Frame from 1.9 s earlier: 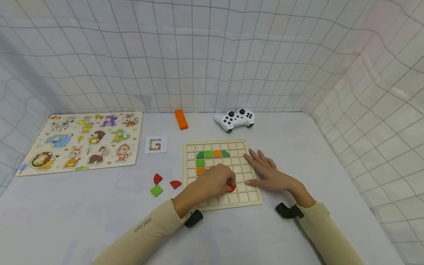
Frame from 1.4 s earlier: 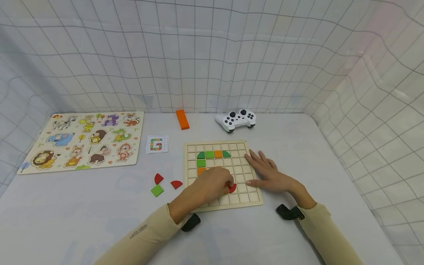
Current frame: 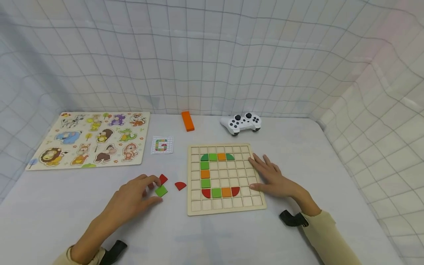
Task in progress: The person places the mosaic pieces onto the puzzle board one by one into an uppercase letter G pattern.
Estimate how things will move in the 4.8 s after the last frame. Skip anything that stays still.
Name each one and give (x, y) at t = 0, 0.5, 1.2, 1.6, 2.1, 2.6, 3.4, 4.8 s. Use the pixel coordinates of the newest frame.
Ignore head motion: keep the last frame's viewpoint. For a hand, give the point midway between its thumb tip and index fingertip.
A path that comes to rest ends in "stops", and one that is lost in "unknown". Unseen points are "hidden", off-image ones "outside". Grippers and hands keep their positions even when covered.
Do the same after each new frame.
light green square tile: (161, 191) (161, 189) (163, 190) (186, 184) (212, 178) (230, 179) (236, 181) (235, 182)
left hand: (154, 195) (153, 192) (157, 193) (179, 186) (205, 179) (223, 179) (229, 182) (216, 181)

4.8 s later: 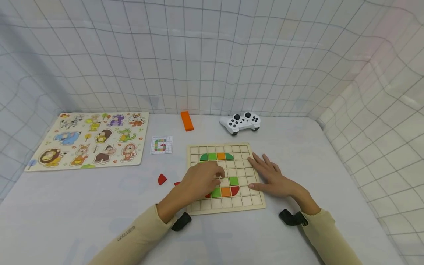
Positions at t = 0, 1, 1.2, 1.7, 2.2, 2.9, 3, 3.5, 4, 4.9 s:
red quarter-circle tile: (177, 183) (177, 183) (180, 185) (180, 184) (179, 179) (201, 174) (205, 173) (223, 171) (232, 173) (232, 173)
left hand: (215, 181) (176, 185) (174, 185) (173, 186) (172, 180) (192, 176) (196, 175) (214, 172) (222, 173) (218, 173)

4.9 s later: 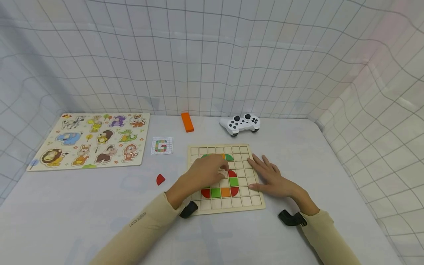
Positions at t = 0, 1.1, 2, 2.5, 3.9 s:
red quarter-circle tile: (160, 179) (160, 179) (160, 179) (178, 175) (222, 173)
left hand: (218, 174) (158, 179) (157, 180) (175, 178) (216, 174)

